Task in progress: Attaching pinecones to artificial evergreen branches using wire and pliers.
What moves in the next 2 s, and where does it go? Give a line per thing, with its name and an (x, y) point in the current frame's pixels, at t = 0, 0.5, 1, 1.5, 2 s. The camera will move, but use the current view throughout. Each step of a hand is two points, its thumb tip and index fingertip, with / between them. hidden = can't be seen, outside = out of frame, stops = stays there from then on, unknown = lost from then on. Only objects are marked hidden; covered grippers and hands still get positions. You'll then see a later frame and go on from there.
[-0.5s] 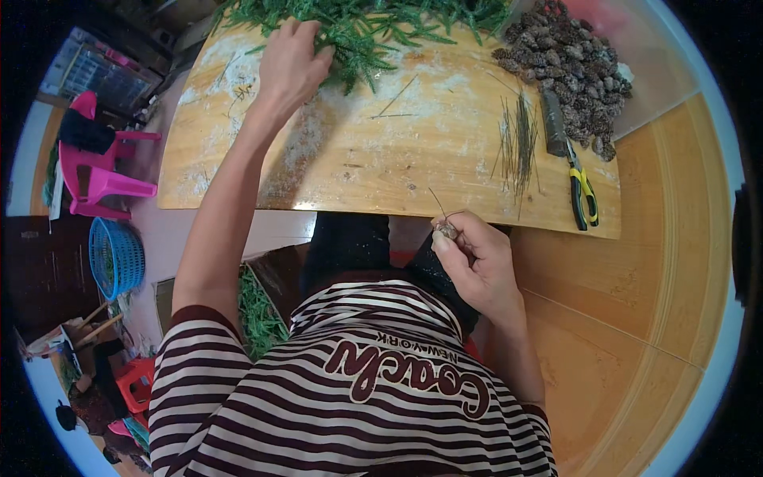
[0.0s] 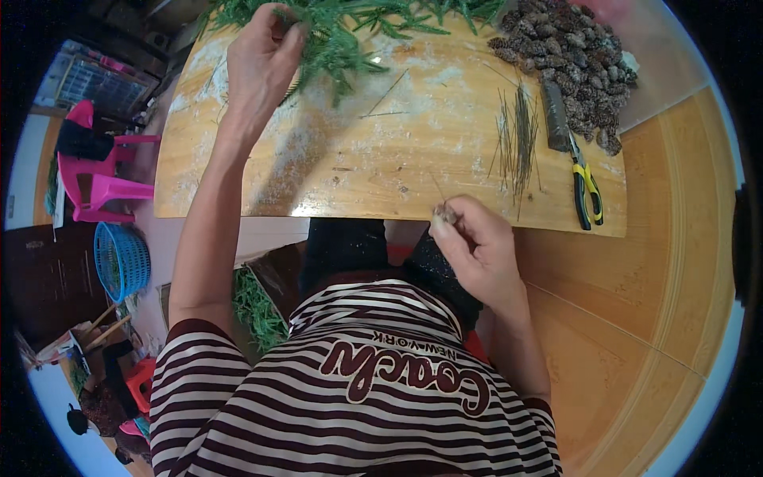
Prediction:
small pinecone with wire: (445, 215) (436, 115) (473, 148) (477, 170) (516, 181)
green artificial evergreen sprig: (328, 50) (399, 102) (429, 132) (441, 141) (452, 141)
left hand: (303, 25)/(294, 21) (393, 87)/(395, 68) (397, 116)/(404, 98) (427, 142)/(431, 121) (415, 127)/(430, 130)
right hand: (438, 225)/(434, 214) (440, 123)/(427, 111) (482, 147)/(462, 128) (479, 181)/(472, 162) (522, 186)/(506, 163)

